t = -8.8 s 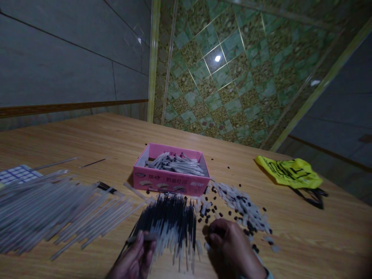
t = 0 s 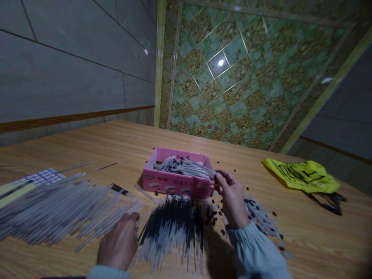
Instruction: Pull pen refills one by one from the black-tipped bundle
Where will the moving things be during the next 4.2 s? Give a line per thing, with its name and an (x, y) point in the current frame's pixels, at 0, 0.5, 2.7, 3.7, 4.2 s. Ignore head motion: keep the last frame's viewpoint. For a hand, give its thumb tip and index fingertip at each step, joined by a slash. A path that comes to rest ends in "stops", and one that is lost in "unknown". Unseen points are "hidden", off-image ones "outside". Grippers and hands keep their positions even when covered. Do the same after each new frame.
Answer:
translucent pen barrel: hidden (150, 221) (158, 230) stops
left hand: (133, 226)/(139, 220) (155, 219)/(154, 220) (165, 225)/(161, 227) (162, 229)/(159, 226) (167, 229)/(163, 230)
right hand: (217, 173)/(216, 172) (200, 228)/(201, 228) (195, 276)/outside (205, 224)/(203, 225) (192, 249)/(188, 242)

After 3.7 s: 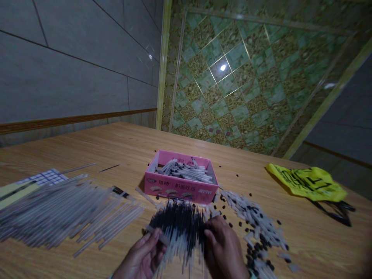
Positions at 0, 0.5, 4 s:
left hand: (163, 234)/(159, 231) (169, 235)/(164, 235) (169, 237)/(164, 242)
right hand: (207, 231)/(205, 232) (194, 258)/(190, 249) unknown

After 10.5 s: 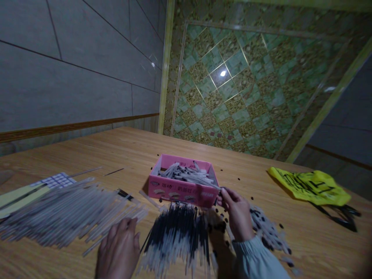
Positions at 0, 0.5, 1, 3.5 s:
translucent pen barrel: hidden (143, 224) (151, 220) (166, 247)
left hand: (133, 233)/(136, 221) (134, 233)/(140, 228) (158, 225)/(158, 229) (172, 242)/(168, 244)
right hand: (221, 190)/(220, 190) (217, 201)/(215, 197) (220, 243)/(215, 247) unknown

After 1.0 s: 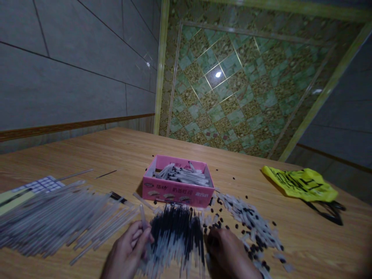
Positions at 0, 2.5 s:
translucent pen barrel: (144, 223) (159, 251)
left hand: (151, 228)/(152, 232) (165, 244)/(162, 247)

